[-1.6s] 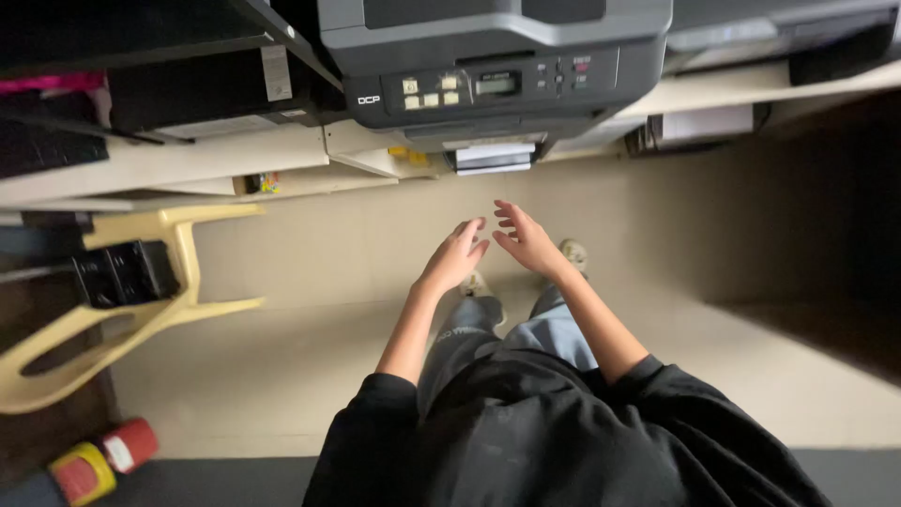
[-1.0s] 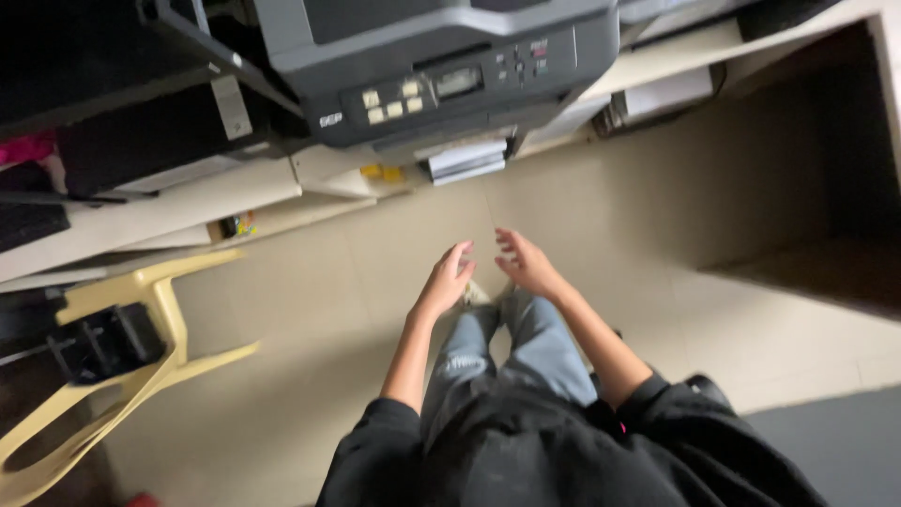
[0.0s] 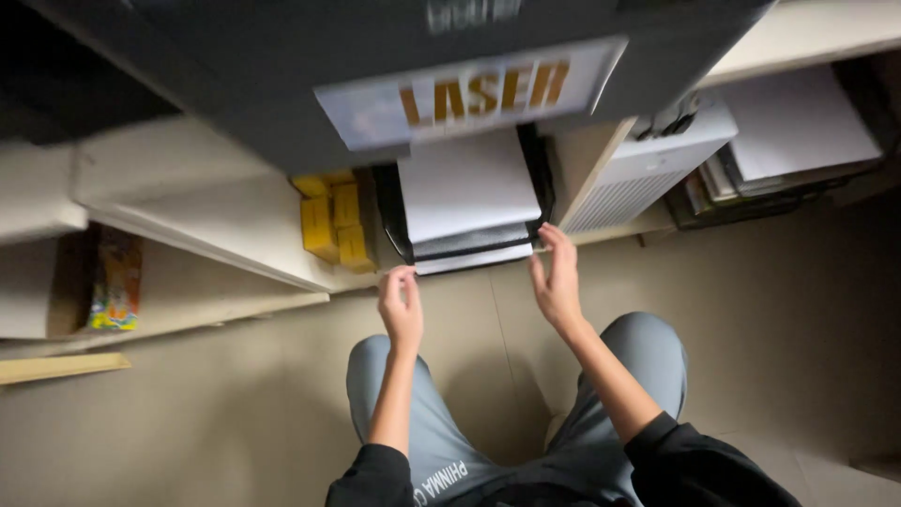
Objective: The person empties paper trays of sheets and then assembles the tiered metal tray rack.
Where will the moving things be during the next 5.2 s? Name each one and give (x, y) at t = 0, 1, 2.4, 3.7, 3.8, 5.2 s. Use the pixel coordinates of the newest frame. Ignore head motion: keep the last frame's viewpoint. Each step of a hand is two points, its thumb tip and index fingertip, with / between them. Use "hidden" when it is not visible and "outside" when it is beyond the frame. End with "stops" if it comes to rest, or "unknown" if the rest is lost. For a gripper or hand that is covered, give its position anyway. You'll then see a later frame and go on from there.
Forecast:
black metal tiered rack frame: (467, 197) (473, 173) (492, 192) (480, 215) (479, 214) (484, 236)
black mesh tray with paper: (466, 186) (470, 150) (489, 159) (478, 187) (478, 187) (490, 208)
black mesh tray with paper: (473, 242) (472, 225) (485, 251) (479, 277) (479, 278) hidden
black mesh tray with paper: (473, 261) (473, 246) (484, 268) (480, 293) (480, 295) hidden
left hand: (410, 276)/(410, 270) (406, 252)/(403, 239) (412, 242)/(418, 244) (394, 238)/(394, 227) (393, 238)/(391, 228) (387, 232)/(413, 220)
right hand: (532, 255)/(542, 228) (535, 221)/(525, 213) (551, 249)/(556, 240) (562, 232)/(551, 229) (560, 233)/(550, 232) (579, 228)/(561, 231)

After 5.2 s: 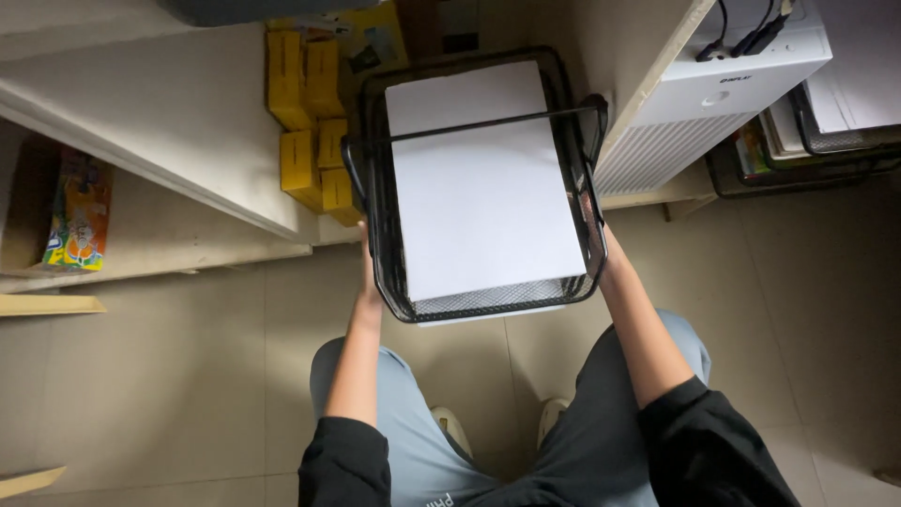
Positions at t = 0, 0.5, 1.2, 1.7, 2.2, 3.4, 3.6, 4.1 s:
black metal tiered rack frame: (479, 190) (487, 200) (454, 298) (496, 357) (523, 409) outside outside outside
black mesh tray with paper: (481, 186) (489, 196) (458, 295) (497, 355) (524, 408) outside outside outside
left hand: (365, 226)/(394, 205) (389, 239)/(381, 212) (366, 328)/(379, 319) (411, 402)/(408, 370) (433, 450)/(436, 406) outside/(687, 464) outside/(725, 474) outside
right hand: (586, 196)/(564, 197) (587, 218)/(575, 207) (555, 311)/(550, 274) (603, 394)/(605, 354) (625, 460)/(630, 417) outside outside outside

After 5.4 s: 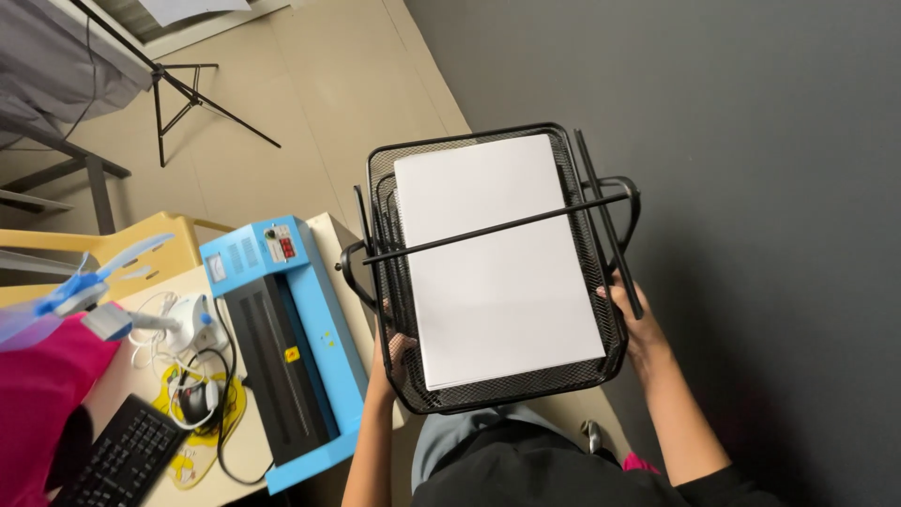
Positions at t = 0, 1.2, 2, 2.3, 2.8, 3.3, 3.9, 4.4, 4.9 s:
black metal tiered rack frame: (493, 268) (230, 152) (3, 97) outside outside outside outside outside outside
black mesh tray with paper: (496, 265) (255, 192) (68, 145) (20, 164) outside outside outside outside outside
left hand: (406, 334)/(387, 298) (214, 301)/(172, 276) (106, 230)/(81, 243) (73, 239)/(47, 261) (12, 288)/(42, 292) outside (15, 285)/(19, 282) outside outside
right hand: (603, 288)/(595, 278) (352, 167)/(340, 161) (137, 79)/(113, 78) (70, 91)/(52, 94) (16, 129)/outside outside outside outside outside

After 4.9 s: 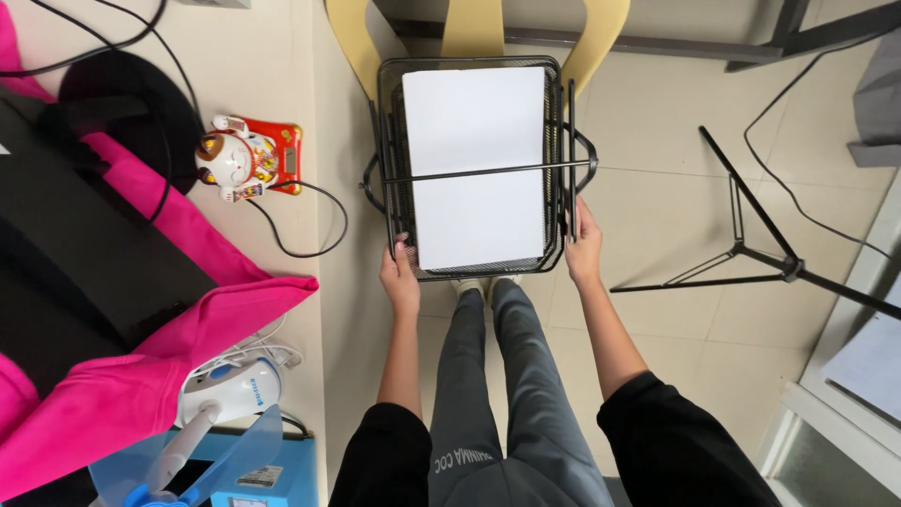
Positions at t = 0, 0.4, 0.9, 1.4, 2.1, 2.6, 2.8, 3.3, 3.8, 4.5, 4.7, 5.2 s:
black mesh tray with paper: (474, 169) (479, 168) (487, 179) (494, 225) (499, 279) (477, 358) (435, 412) (345, 475) (152, 450) outside outside (66, 474)
left hand: (399, 244)/(404, 235) (408, 246)/(416, 249) (421, 256)/(425, 252) (422, 292)/(429, 291) (433, 347)/(428, 333) (419, 446)/(416, 433) outside/(395, 501) outside outside (100, 417)/(101, 416) (95, 408)/(97, 408) (88, 424)/(72, 428)
right hand: (571, 210)/(572, 194) (564, 232)/(575, 229) (566, 244)/(577, 247) (573, 269)/(571, 269) (575, 306)/(569, 318) (573, 374)/(570, 389) (541, 401)/(546, 420) (456, 450)/(471, 464) (224, 402)/(254, 396) (82, 353)/(41, 346) (98, 360)/(57, 351) (117, 392)/(70, 382)

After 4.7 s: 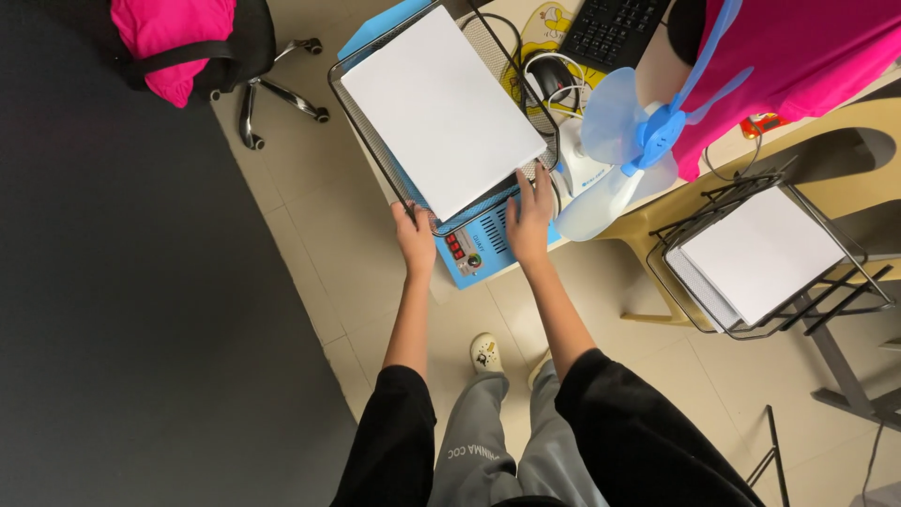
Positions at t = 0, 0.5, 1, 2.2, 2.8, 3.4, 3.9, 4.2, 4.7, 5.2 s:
black mesh tray with paper: (443, 115) (388, 79) stops
black mesh tray with paper: (762, 255) (762, 255) (762, 255) (737, 293) (726, 314) (684, 389) (593, 422) (525, 432) (412, 374) (375, 246)
left hand: (418, 206)/(413, 206) (416, 213)/(394, 200) (540, 355)/(542, 341) (663, 296)/(656, 281) (649, 311)/(646, 304) (597, 392)/(595, 387) (486, 454)/(486, 442) (407, 490)/(406, 475) (331, 470)/(334, 456) (334, 357)/(331, 350)
right hand: (515, 200)/(520, 171) (509, 232)/(516, 199) (547, 363)/(552, 333) (758, 374)/(756, 380) (735, 401)/(730, 393) (705, 485)/(696, 471) outside outside (528, 447)/(515, 432) (515, 270)/(495, 255)

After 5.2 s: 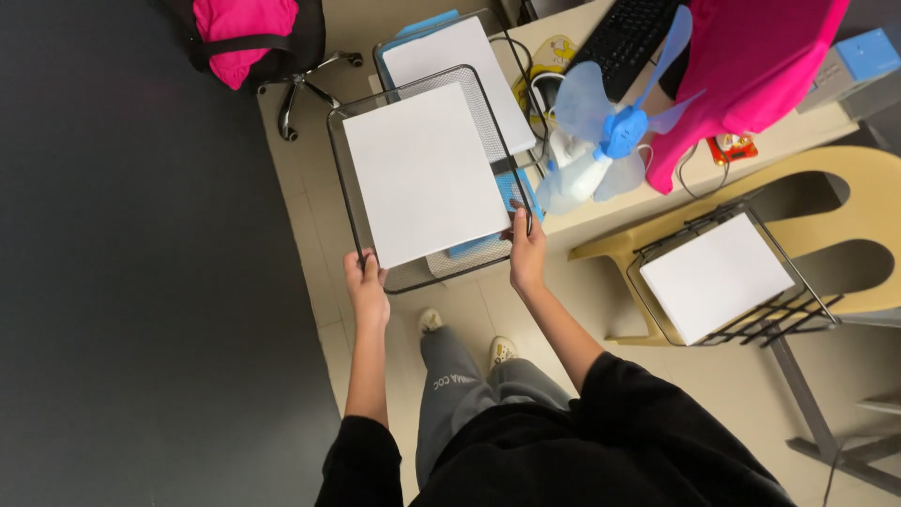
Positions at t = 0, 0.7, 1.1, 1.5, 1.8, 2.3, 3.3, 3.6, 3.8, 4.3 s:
black mesh tray with paper: (453, 63) (453, 63) (453, 63) (453, 63) (467, 85) (462, 80) (445, 61) stops
black mesh tray with paper: (429, 177) (453, 71) (459, 75) (469, 78) (470, 86) (469, 81) (450, 63) stops
left hand: (371, 258)/(369, 253) (402, 137)/(401, 137) (420, 145)/(411, 139) (410, 124)/(404, 113) (396, 80)/(397, 67) (410, 40)/(420, 28) (462, 123)/(474, 117) (491, 188)/(505, 182) (522, 235)/(536, 230) (624, 286)/(631, 286)
right hand: (520, 209)/(508, 203) (531, 102)/(537, 103) (544, 98)/(554, 97) (545, 121)/(546, 125) (490, 159)/(494, 174) (431, 142)/(439, 156) (472, 156)/(469, 160) (500, 203)/(504, 202) (535, 246)/(540, 243) (655, 348)/(652, 341)

